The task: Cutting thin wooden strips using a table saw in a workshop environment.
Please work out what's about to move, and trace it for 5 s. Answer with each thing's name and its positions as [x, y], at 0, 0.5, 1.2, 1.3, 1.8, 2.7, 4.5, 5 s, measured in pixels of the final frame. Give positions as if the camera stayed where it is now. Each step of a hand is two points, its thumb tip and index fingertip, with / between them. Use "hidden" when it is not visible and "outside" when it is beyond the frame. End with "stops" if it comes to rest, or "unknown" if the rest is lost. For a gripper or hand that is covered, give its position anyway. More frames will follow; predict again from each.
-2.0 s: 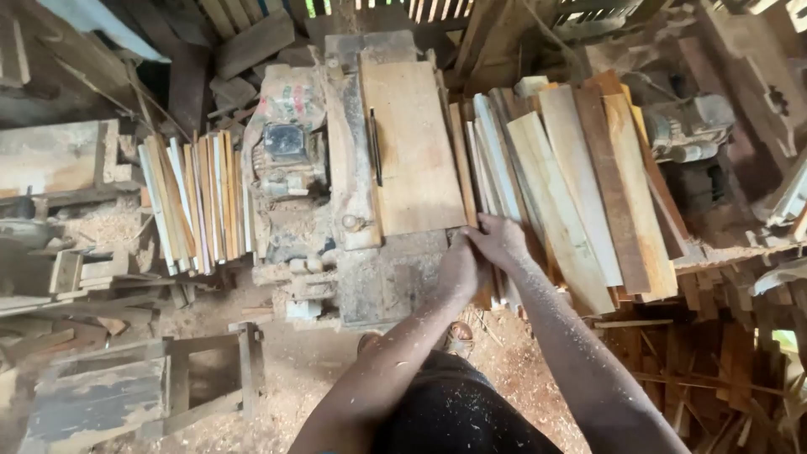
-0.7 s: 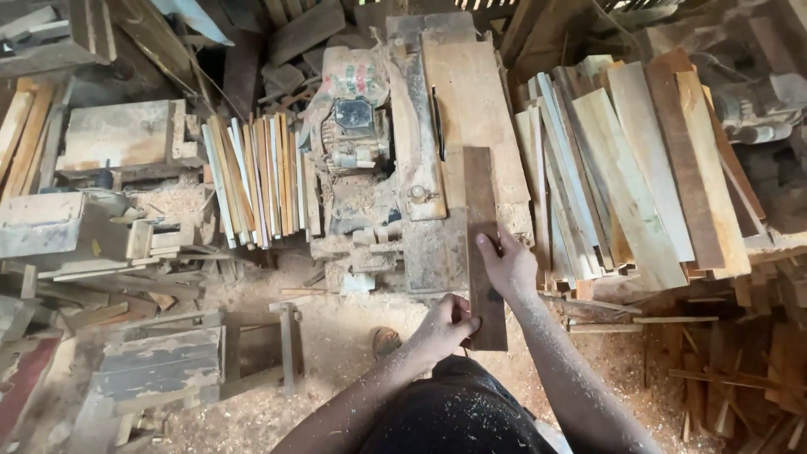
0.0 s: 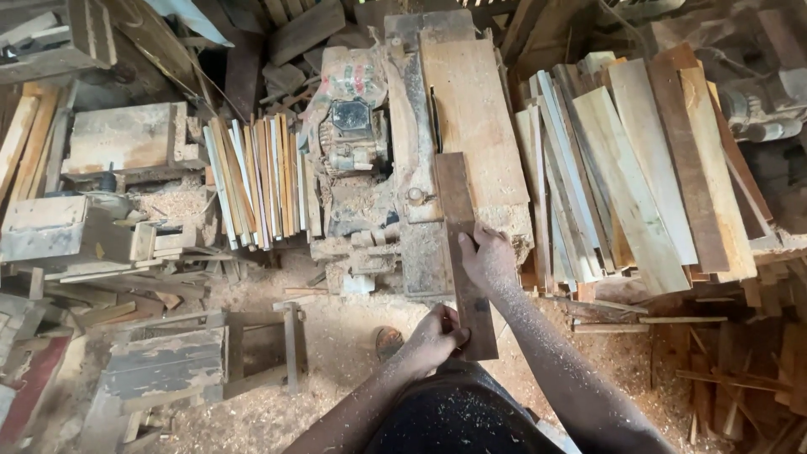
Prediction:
dark reddish-brown wooden board: [464, 253] [462, 239] [458, 211] [458, 207] [453, 178] [447, 133] [463, 244] [460, 233]
left hand: [467, 331]/[460, 325] [469, 319]/[460, 308] [468, 314]/[455, 256] [464, 310]/[453, 254] [457, 275]/[449, 227] [449, 222]/[441, 176] [474, 322]/[459, 313] [452, 331]/[454, 269]
right hand: [461, 234]/[465, 247] [457, 218]/[470, 223] [460, 190]/[462, 197] [450, 196]/[463, 200] [448, 174]/[455, 178] [450, 155]/[451, 152] [465, 208]/[461, 208] [492, 222]/[467, 215]

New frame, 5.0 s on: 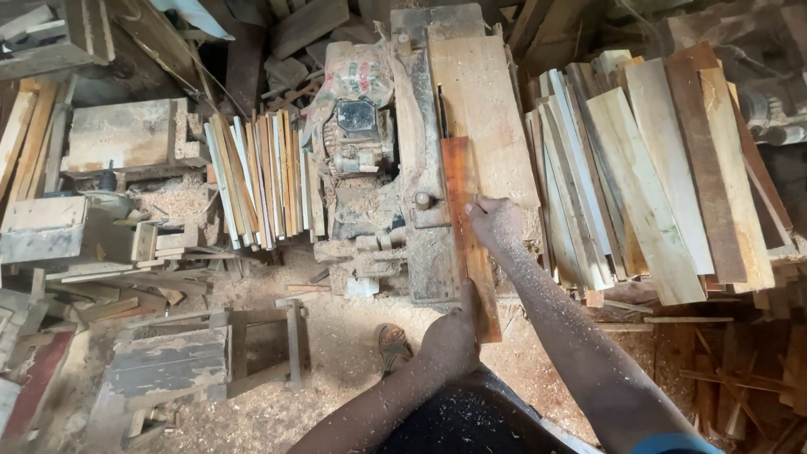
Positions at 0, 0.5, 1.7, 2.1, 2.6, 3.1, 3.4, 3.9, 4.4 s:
dark reddish-brown wooden board: [470, 237] [468, 206] [476, 255] [481, 257] [483, 262] [471, 256] [473, 251] [470, 237] [465, 212]
thin orange wooden strip: hidden hidden hidden [511, 225] [518, 166] stops
left hand: [465, 342]/[467, 279] [476, 313]/[465, 250] [494, 337]/[467, 322] [498, 324]/[484, 329] [490, 321]/[483, 324] [492, 338]/[469, 315] [502, 356]/[471, 292] [475, 342]/[470, 277] [470, 320]/[464, 256]
right hand: [502, 223]/[476, 215] [458, 178]/[460, 178] [482, 267]/[480, 259] [506, 241]/[506, 248] [502, 207]/[508, 204] [465, 224]/[469, 218] [475, 212]/[479, 229] [470, 199]/[477, 219] [460, 185]/[462, 179]

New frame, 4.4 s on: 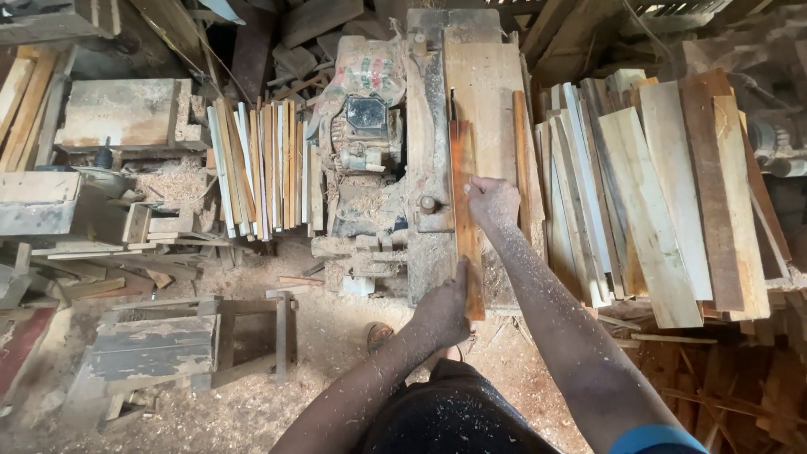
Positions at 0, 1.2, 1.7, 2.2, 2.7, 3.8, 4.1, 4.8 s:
dark reddish-brown wooden board: [467, 218] [465, 170] [466, 215] [523, 286] [472, 276] [468, 222] [465, 202] [463, 166]
left hand: [465, 327]/[463, 263] [470, 270]/[462, 216] [485, 306]/[467, 276] [474, 300]/[476, 293] [482, 355]/[464, 333] [470, 333]/[464, 266] [472, 301]/[462, 239] [473, 269]/[459, 218]
right hand: [462, 191]/[465, 185] [464, 189]/[467, 184] [478, 235]/[474, 234] [519, 309]/[515, 260] [469, 243]/[473, 248] [460, 196]/[467, 190] [463, 220]/[471, 215] [458, 188]/[464, 182]

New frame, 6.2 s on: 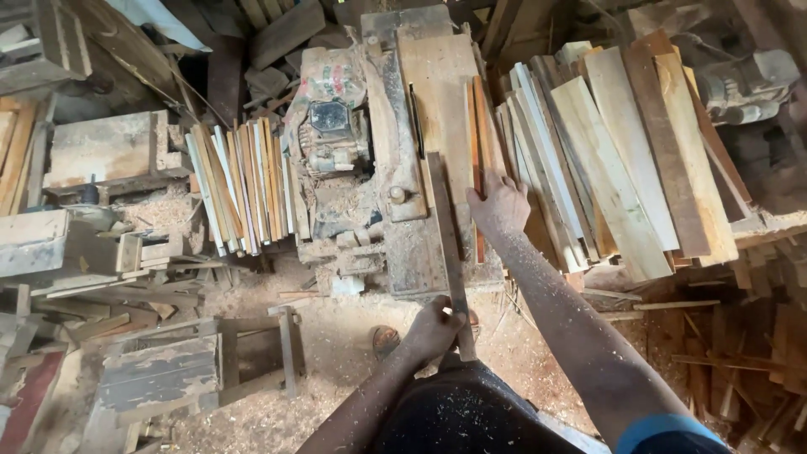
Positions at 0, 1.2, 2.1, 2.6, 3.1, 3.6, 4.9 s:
dark reddish-brown wooden board: [450, 253] [438, 240] [432, 195] [424, 165] [432, 196] [482, 258] [434, 222]
left hand: [464, 316]/[461, 311] [458, 354]/[439, 278] [455, 296]/[441, 279] [447, 259]/[433, 226] [463, 275]/[440, 246] [441, 291]/[442, 300] [444, 332]/[443, 260]
right hand: [470, 193]/[483, 187] [430, 197]/[432, 212] [439, 219]/[446, 222] [428, 192]/[432, 189] [444, 224]/[446, 228] [459, 239]/[452, 229] [430, 189]/[428, 199]

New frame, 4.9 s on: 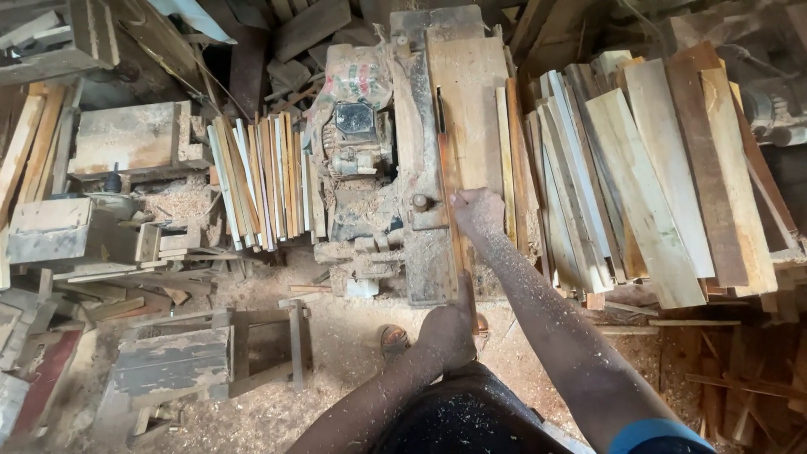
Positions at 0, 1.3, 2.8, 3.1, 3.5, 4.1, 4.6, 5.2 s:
dark reddish-brown wooden board: [455, 232] [444, 152] [464, 269] [456, 260] [453, 241] [451, 206] [443, 171] [457, 279]
left hand: [462, 347]/[464, 273] [460, 244]/[450, 210] [480, 346]/[475, 343] [487, 365]/[457, 311] [458, 357]/[460, 290] [469, 314]/[456, 268] [460, 265]/[449, 216] [471, 353]/[473, 362]
right hand: [452, 196]/[450, 206] [447, 178]/[448, 176] [453, 234]/[454, 232] [453, 229]/[453, 226] [448, 209]/[449, 218] [456, 237]/[458, 233] [445, 196]/[446, 192] [478, 301]/[460, 285]

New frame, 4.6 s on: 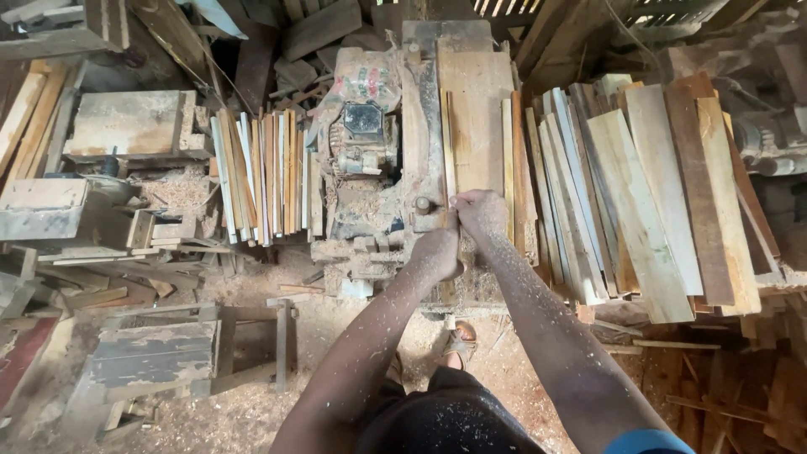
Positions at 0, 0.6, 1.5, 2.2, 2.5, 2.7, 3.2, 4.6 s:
dark reddish-brown wooden board: [450, 179] [460, 285] [460, 266] [456, 229] [454, 217] [454, 206] [452, 176] [473, 274]
left hand: [462, 272]/[454, 223] [471, 360]/[472, 369] [489, 363]/[462, 332] [464, 348]/[458, 277] [473, 327]/[461, 302] [472, 306]/[461, 267] [465, 271]/[457, 227] [481, 354]/[478, 339]
right hand: [450, 203]/[451, 200] [480, 308]/[463, 292] [457, 240]/[455, 252] [456, 212]/[454, 213] [458, 248]/[456, 250] [453, 232]/[453, 230] [451, 202]/[451, 201] [501, 258]/[504, 251]

